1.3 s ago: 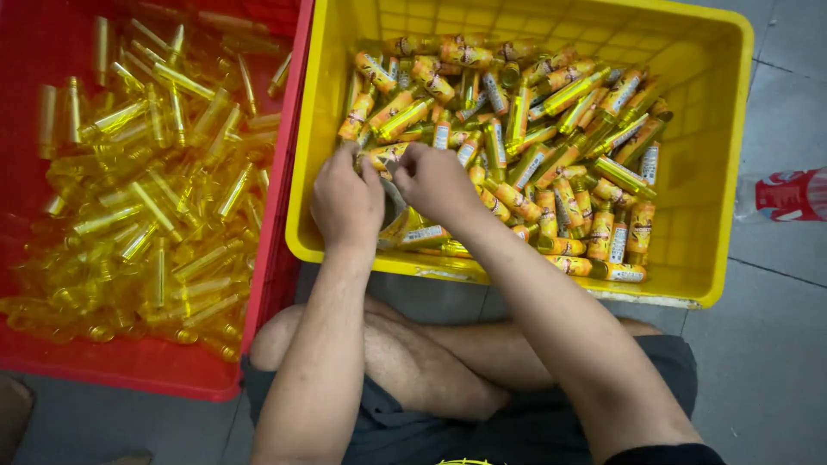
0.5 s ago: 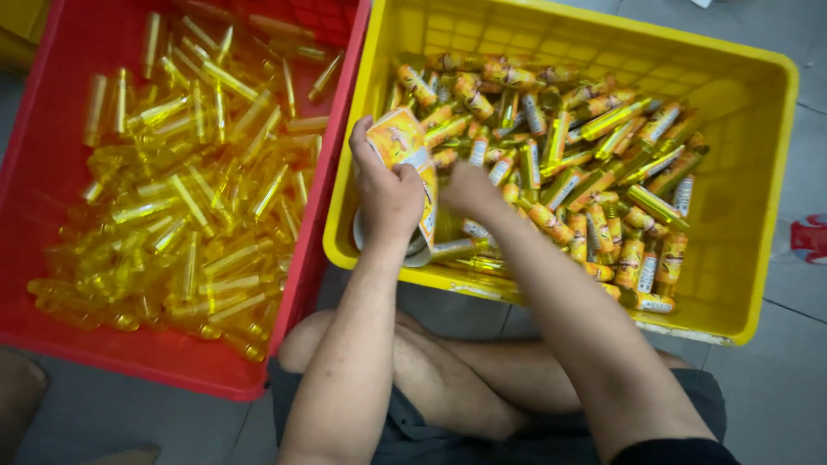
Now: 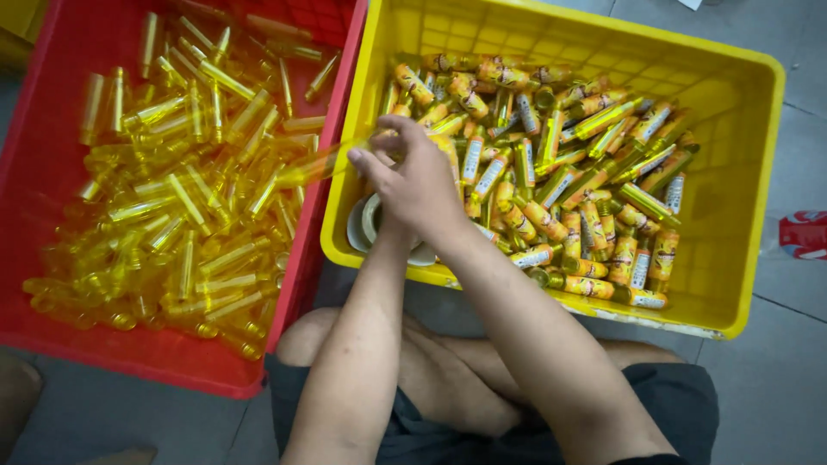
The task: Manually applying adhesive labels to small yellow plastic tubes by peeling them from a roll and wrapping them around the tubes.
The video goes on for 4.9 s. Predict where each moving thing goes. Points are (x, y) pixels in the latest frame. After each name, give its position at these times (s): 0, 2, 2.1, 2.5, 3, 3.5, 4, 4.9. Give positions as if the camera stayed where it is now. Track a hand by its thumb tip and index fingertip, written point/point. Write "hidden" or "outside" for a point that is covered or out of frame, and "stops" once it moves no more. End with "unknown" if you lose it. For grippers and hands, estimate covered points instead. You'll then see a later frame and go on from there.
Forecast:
roll of orange labels with backing strip: (385, 225) (415, 196) (422, 197) (420, 203) (425, 213) (439, 196) (402, 199) (410, 210)
left hand: (369, 147)/(393, 132) (478, 329)/(492, 254) (440, 280)/(466, 246) (409, 224)/(409, 205) (517, 348)/(527, 280) (425, 224)/(443, 223) (421, 74)/(422, 25) (535, 235)/(536, 223)

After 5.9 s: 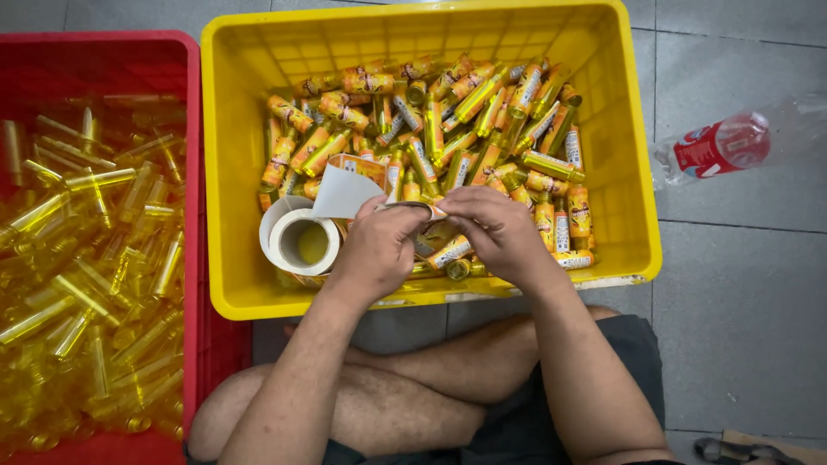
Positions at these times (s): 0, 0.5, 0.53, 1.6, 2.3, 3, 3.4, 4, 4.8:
roll of orange labels with backing strip: (305, 242) (302, 241) (302, 241) hidden (324, 234) stops
orange Passion label: (424, 211) (526, 148) (522, 157) (248, 249) (272, 242) (523, 196) (496, 215) (480, 230) (478, 230)
small yellow plastic tube: hidden hidden hidden hidden (137, 253) (456, 191) (443, 210) stops
left hand: (400, 232)/(438, 218) (405, 226)/(397, 176) (406, 222)/(399, 174) (201, 268)/(183, 237) (145, 252)/(133, 253) (446, 225)/(448, 196) (426, 215)/(433, 184) (425, 207)/(440, 182) (428, 208)/(453, 180)
right hand: (451, 216)/(439, 210) (565, 161)/(560, 151) (551, 165)/(544, 158) (266, 242)/(270, 244) (283, 239)/(292, 240) (526, 205)/(539, 190) (505, 208)/(504, 207) (490, 223)/(488, 215) (488, 225)/(487, 214)

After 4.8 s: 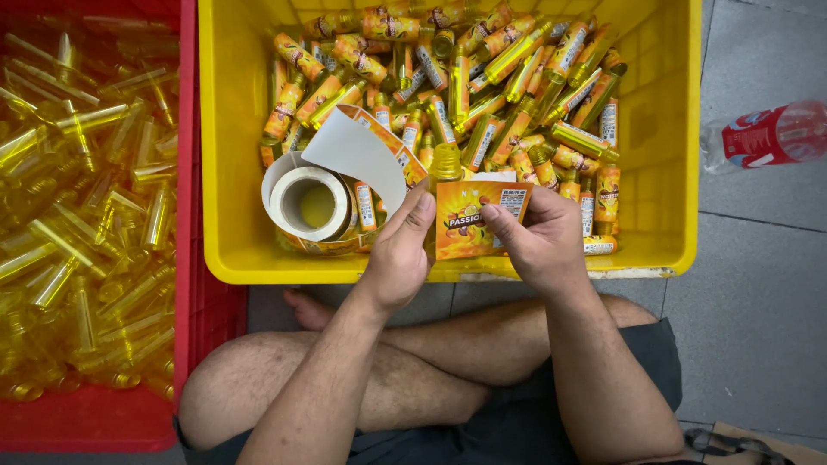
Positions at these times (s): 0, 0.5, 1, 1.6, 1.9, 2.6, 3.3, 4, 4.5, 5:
orange Passion label: (481, 220) (479, 221) (479, 223) (480, 231) (478, 237) (477, 241) (483, 263) (471, 252) (453, 248) (436, 210)
small yellow plastic tube: (443, 196) (446, 203) (448, 208) (455, 216) (454, 224) (455, 230) (469, 252) (463, 241) (446, 240) (430, 207)
left hand: (428, 198)/(458, 165) (425, 201)/(464, 172) (427, 210)/(468, 175) (480, 286)/(477, 189) (468, 242)/(487, 186) (467, 268)/(488, 196) (470, 295)/(488, 238) (459, 269)/(472, 218) (450, 255)/(461, 204) (427, 217)/(422, 176)
right hand: (492, 215)/(492, 202) (492, 216)/(491, 205) (497, 214)/(491, 211) (515, 207)/(497, 222) (514, 213)/(498, 235) (520, 215)/(508, 228) (511, 226)/(514, 251) (487, 226)/(489, 238) (446, 250)/(463, 211) (451, 239)/(459, 202)

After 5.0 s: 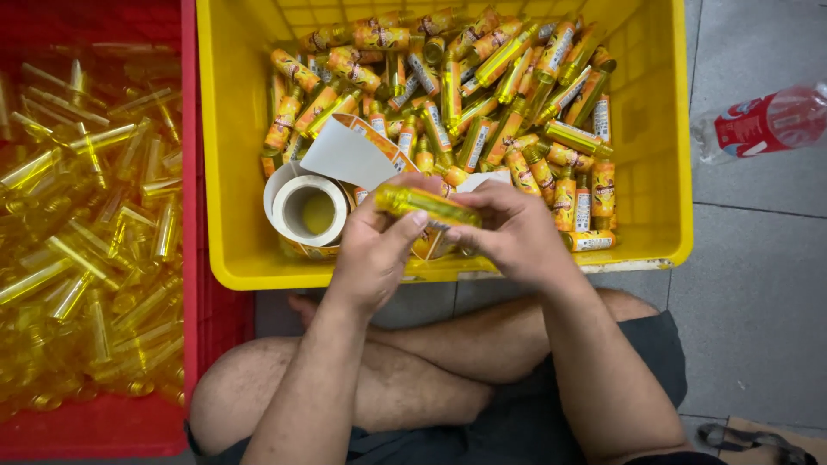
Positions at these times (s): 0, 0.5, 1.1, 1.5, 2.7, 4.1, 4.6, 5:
orange Passion label: (434, 211) (539, 126) (555, 127) (567, 129) stops
small yellow plastic tube: (429, 208) (539, 126) (559, 128) (573, 130) stops
orange Passion label: hidden (433, 231) (469, 201) (445, 184) (351, 211) (509, 187) (481, 207) (481, 207)
small yellow plastic tube: hidden hidden hidden hidden hidden (404, 166) (425, 183) (429, 181)
left hand: (423, 217)/(417, 177) (390, 224)/(382, 180) (434, 221)/(435, 207) (429, 222)/(449, 215) (328, 220)/(293, 181) (394, 199)/(376, 172) (417, 196)/(423, 165) (427, 193)/(445, 163)
right hand: (449, 238)/(457, 202) (520, 160)/(563, 120) (509, 177)/(520, 155) (437, 217)/(441, 199) (395, 292)/(387, 169) (518, 187)/(522, 208) (501, 200)/(498, 196) (497, 196)/(495, 201)

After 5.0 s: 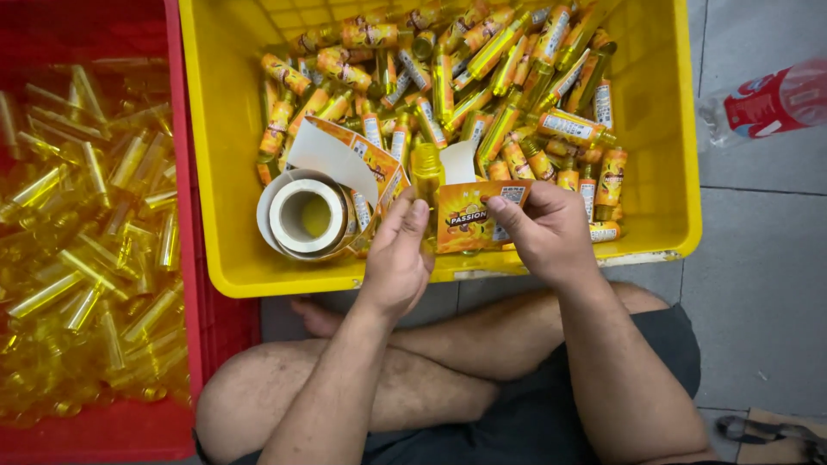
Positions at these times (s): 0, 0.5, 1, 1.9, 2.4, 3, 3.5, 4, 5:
orange Passion label: (482, 216) (483, 217) (477, 222) (476, 225) (475, 225) (475, 224) (477, 227) (480, 235) (468, 233)
small yellow plastic tube: (426, 194) (435, 197) (424, 195) (435, 201) (435, 202) (439, 205) (445, 210) (457, 222) (450, 225)
left hand: (425, 207)/(443, 174) (424, 209)/(448, 175) (409, 202)/(425, 167) (411, 208)/(433, 172) (410, 207)/(441, 174) (414, 208)/(448, 175) (415, 210)/(453, 180) (480, 287)/(471, 200) (449, 247)/(464, 190)
right hand: (498, 205)/(496, 209) (499, 203)/(497, 210) (492, 215)/(492, 213) (488, 212)/(488, 213) (489, 211)/(489, 211) (490, 211)/(489, 211) (488, 214)/(489, 213) (505, 205)/(492, 228) (502, 205)/(495, 226)

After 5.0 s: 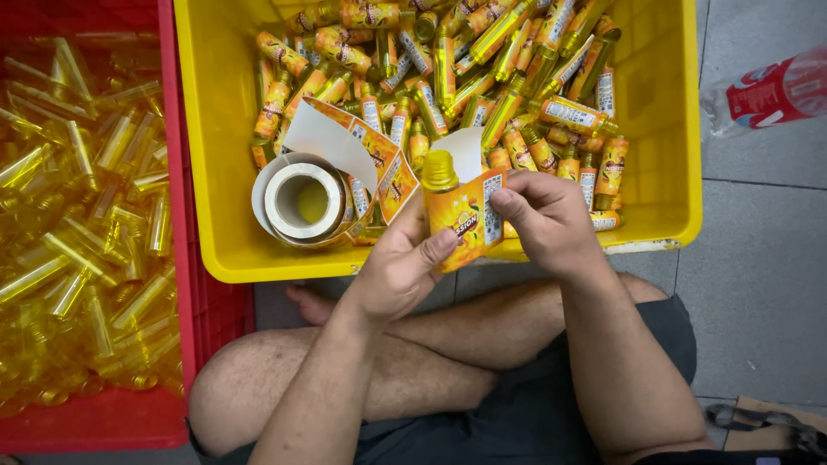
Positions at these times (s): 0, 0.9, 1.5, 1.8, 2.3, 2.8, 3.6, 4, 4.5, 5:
orange Passion label: (467, 221) (461, 232) (438, 225) (444, 220) (259, 194) (393, 38) (402, 49) stops
small yellow plastic tube: (448, 212) (453, 220) (432, 218) (437, 218) (245, 194) (387, 33) (400, 45) stops
small yellow plastic tube: hidden hidden hidden hidden hidden hidden hidden (228, 183) (398, 178) (437, 234)
left hand: (447, 234)/(463, 176) (457, 246)/(461, 191) (448, 241)/(447, 198) (447, 237)/(440, 202) (111, 219)/(119, 203) outside/(7, 226) (59, 228)/(54, 229) (215, 201)/(194, 164) (403, 207)/(391, 164) (441, 246)/(466, 193)
right hand: (502, 192)/(494, 213) (487, 200)/(484, 220) (447, 225)/(464, 209) (443, 232)/(449, 199) (224, 225)/(224, 193) (326, 97)/(337, 70) (137, 219)/(147, 226) (278, 261)/(252, 252) (485, 217)/(483, 207) (505, 214)/(497, 231)

